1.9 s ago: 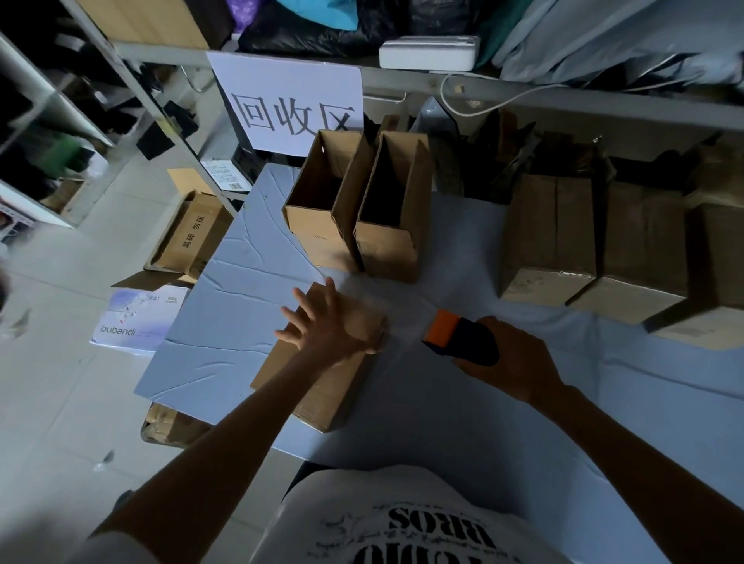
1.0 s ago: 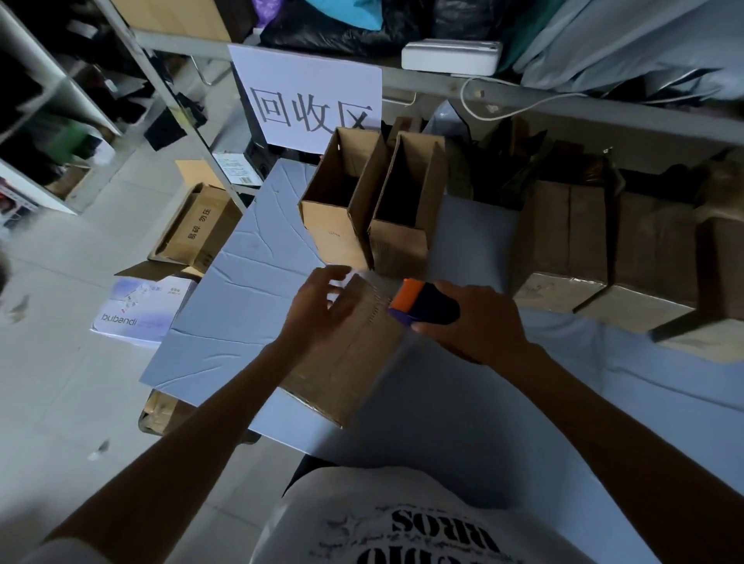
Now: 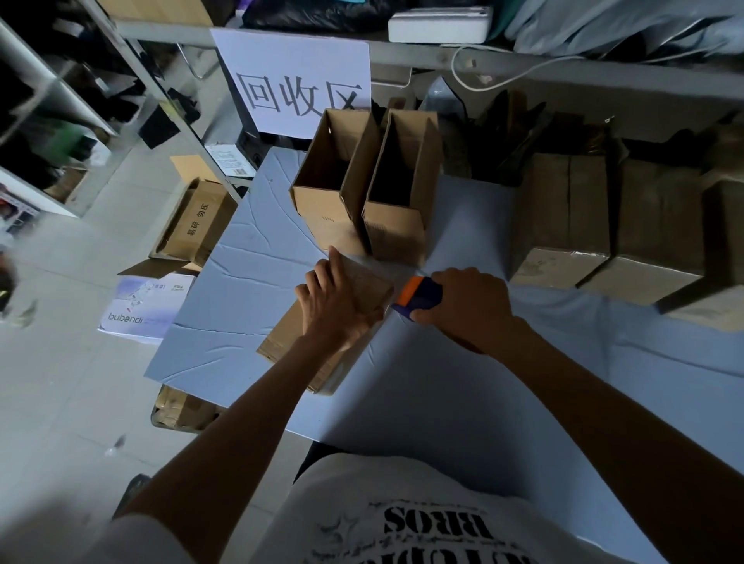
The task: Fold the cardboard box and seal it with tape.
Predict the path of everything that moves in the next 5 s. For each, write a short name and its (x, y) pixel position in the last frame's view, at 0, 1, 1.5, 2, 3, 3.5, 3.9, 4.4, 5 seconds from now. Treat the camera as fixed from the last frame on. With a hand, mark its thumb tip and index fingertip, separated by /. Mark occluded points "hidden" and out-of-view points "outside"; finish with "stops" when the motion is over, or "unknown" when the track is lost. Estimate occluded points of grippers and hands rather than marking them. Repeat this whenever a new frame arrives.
brown cardboard box: (329, 324) (325, 323) (322, 322) (349, 301) (354, 305) (357, 302) (357, 302) (356, 302) (356, 309)
orange and blue tape dispenser: (430, 300) (469, 308) (446, 317) (402, 312) stops
left hand: (389, 308)/(333, 248) (382, 302)/(323, 249) (382, 300)/(319, 248) (341, 262)/(312, 226) (329, 259)/(334, 241) (327, 252)/(332, 248) (336, 247)/(331, 242) (337, 246)/(331, 248) (336, 254)/(330, 260)
right hand: (411, 312)/(434, 281) (466, 315)/(456, 291) (406, 314)/(422, 300) (399, 258)/(404, 250) (393, 270)/(399, 258) (397, 267)/(398, 257) (397, 264)/(403, 254) (396, 255)/(402, 258) (392, 262)/(400, 267)

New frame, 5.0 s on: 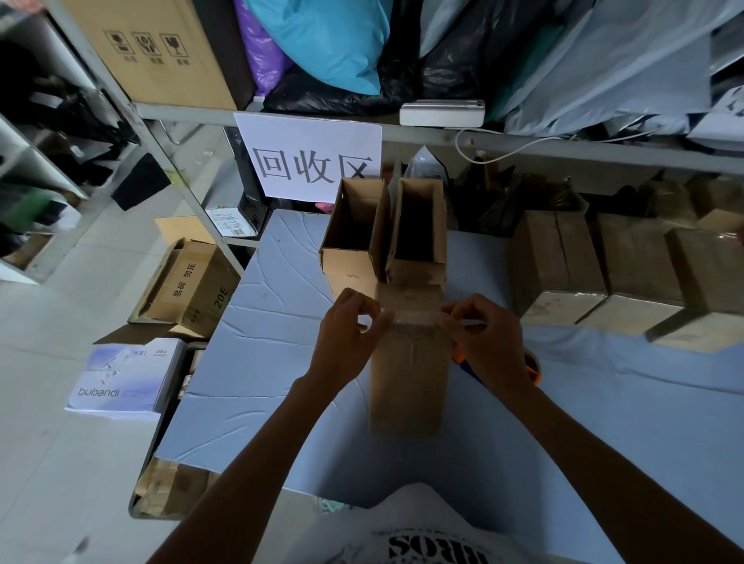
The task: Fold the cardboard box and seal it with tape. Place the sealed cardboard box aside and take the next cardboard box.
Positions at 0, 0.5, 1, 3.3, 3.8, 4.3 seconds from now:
brown cardboard box: (410, 361) (410, 361) (411, 360) (415, 359) (506, 336) (513, 266)
left hand: (386, 310)/(379, 316) (389, 311)/(379, 318) (389, 308)/(381, 320) (404, 373)/(379, 328) (488, 303)/(477, 284) (506, 255)/(476, 229)
right hand: (440, 314)/(450, 319) (440, 317)/(450, 321) (438, 316)/(447, 321) (426, 366)/(435, 329) (542, 310)/(566, 296) (540, 265)/(562, 242)

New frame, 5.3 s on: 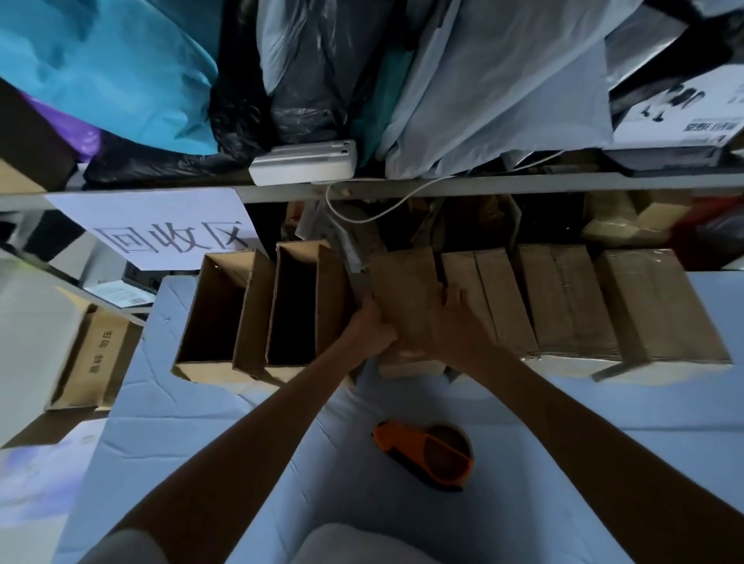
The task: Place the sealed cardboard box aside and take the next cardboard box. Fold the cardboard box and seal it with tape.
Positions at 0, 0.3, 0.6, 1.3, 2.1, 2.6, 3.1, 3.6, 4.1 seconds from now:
brown cardboard box: (306, 312) (310, 318) (311, 321) (265, 468) (212, 546) (224, 551) (222, 548) (224, 539) (238, 516)
left hand: (395, 330)/(367, 286) (359, 273)/(356, 260) (341, 350)/(322, 340) (211, 524)/(230, 472) (138, 530)/(113, 511) (149, 512)/(137, 510) (160, 556)/(143, 532) outside/(159, 545) (185, 517)/(164, 475)
right hand: (397, 343)/(433, 278) (406, 330)/(428, 293) (399, 368)/(417, 314) (332, 370)/(329, 374) (293, 523)/(292, 522) (290, 536)/(290, 519) (265, 544)/(288, 490) (267, 561)/(288, 510) (283, 525)/(283, 466)

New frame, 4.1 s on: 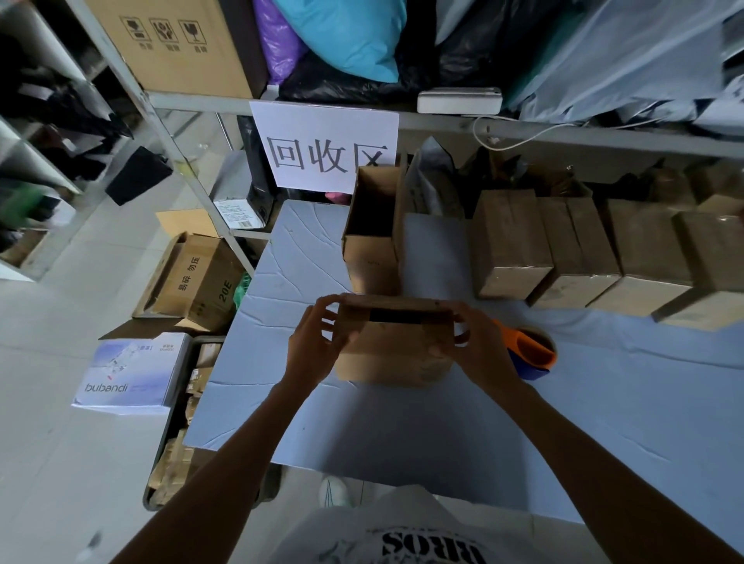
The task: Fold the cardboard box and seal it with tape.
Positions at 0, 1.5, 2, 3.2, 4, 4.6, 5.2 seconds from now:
orange and blue tape dispenser: (522, 350) (507, 341) (513, 331) (458, 296) (449, 310) (435, 315) (431, 317)
brown cardboard box: (394, 340) (401, 331) (402, 332) (445, 338) (446, 342) stops
left hand: (357, 333)/(344, 301) (371, 308)/(347, 302) (373, 309)/(350, 304) (388, 285)/(404, 297) (393, 301)/(392, 315) (381, 313)/(381, 329) (377, 327)/(381, 330)
right hand: (431, 348)/(439, 302) (496, 368)/(523, 338) (507, 336)/(515, 325) (454, 322)/(458, 287) (444, 330)/(452, 296) (436, 336)/(436, 296) (428, 335)/(433, 298)

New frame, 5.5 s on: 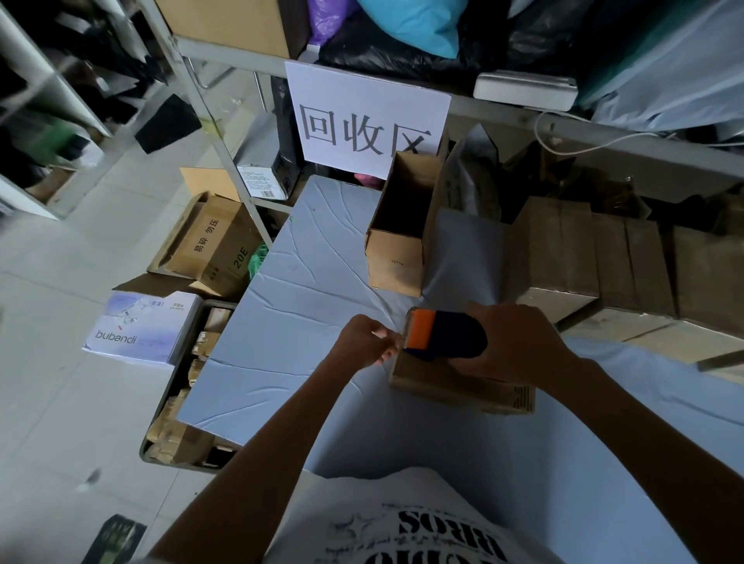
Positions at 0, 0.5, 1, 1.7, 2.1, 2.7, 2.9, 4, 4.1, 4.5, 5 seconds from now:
orange and blue tape dispenser: (451, 335) (454, 340) (454, 351) (497, 348) (444, 335) (514, 349) (530, 354) (522, 363) (499, 361) (481, 350) (509, 363)
brown cardboard box: (462, 367) (464, 370) (465, 373) (451, 359) (413, 347) (418, 342) (421, 342) (384, 333) stops
left hand: (395, 337)/(393, 341) (403, 337)/(400, 344) (397, 346)/(403, 345) (396, 334)/(396, 334) (388, 324)/(385, 312) (397, 333)/(400, 324) (397, 329)/(402, 324) (435, 336)/(439, 331) (434, 338)/(437, 332) (432, 332)/(433, 323) (433, 341)/(439, 333)
right hand: (444, 357)/(456, 316) (445, 360)/(458, 318) (446, 372)/(456, 330) (491, 369)/(494, 329) (433, 353)/(452, 315) (499, 369)/(513, 346) (518, 378)/(516, 340) (508, 389)/(513, 351) (486, 379)/(497, 347) (470, 358)/(480, 335) (499, 355)/(515, 340)

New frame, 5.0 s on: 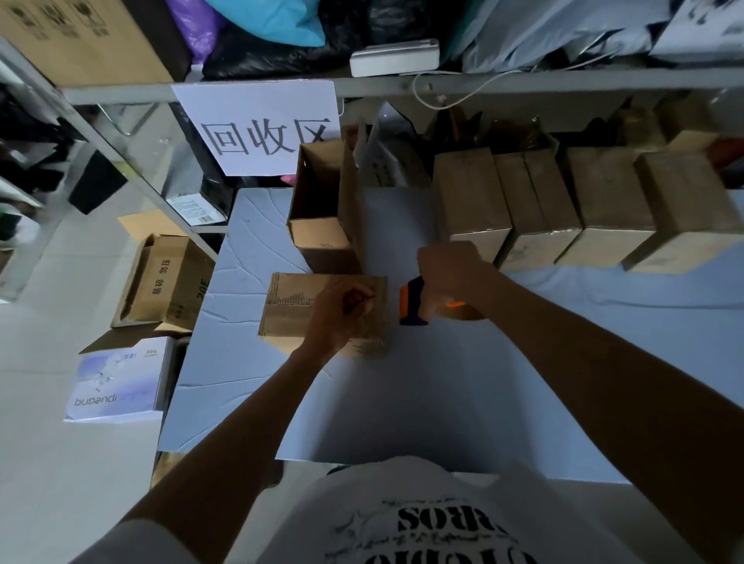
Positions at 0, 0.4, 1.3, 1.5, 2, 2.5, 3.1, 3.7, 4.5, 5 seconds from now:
orange and blue tape dispenser: (430, 302) (453, 290) (477, 313) (470, 311) (470, 311) (470, 311) (470, 311) (470, 311) (470, 311) (466, 305)
brown cardboard box: (323, 314) (323, 314) (324, 313) (324, 311) (323, 311) (323, 311) (323, 311) (346, 327) (367, 331) (356, 342)
left hand: (371, 305)/(374, 297) (370, 303)/(369, 296) (369, 304)/(370, 297) (370, 303)/(370, 296) (369, 301)/(368, 297) (368, 296)/(367, 293) (360, 304)/(367, 287) (335, 266)/(332, 250) (360, 316)/(326, 285) (407, 334)/(353, 284)
right hand: (429, 300)/(434, 282) (404, 301)/(402, 284) (426, 302)/(429, 286) (394, 302)/(387, 303) (396, 306)/(395, 306) (391, 306)/(388, 316) (383, 302)/(388, 304) (394, 298)/(393, 290) (388, 318)/(399, 279) (455, 331)/(486, 303)

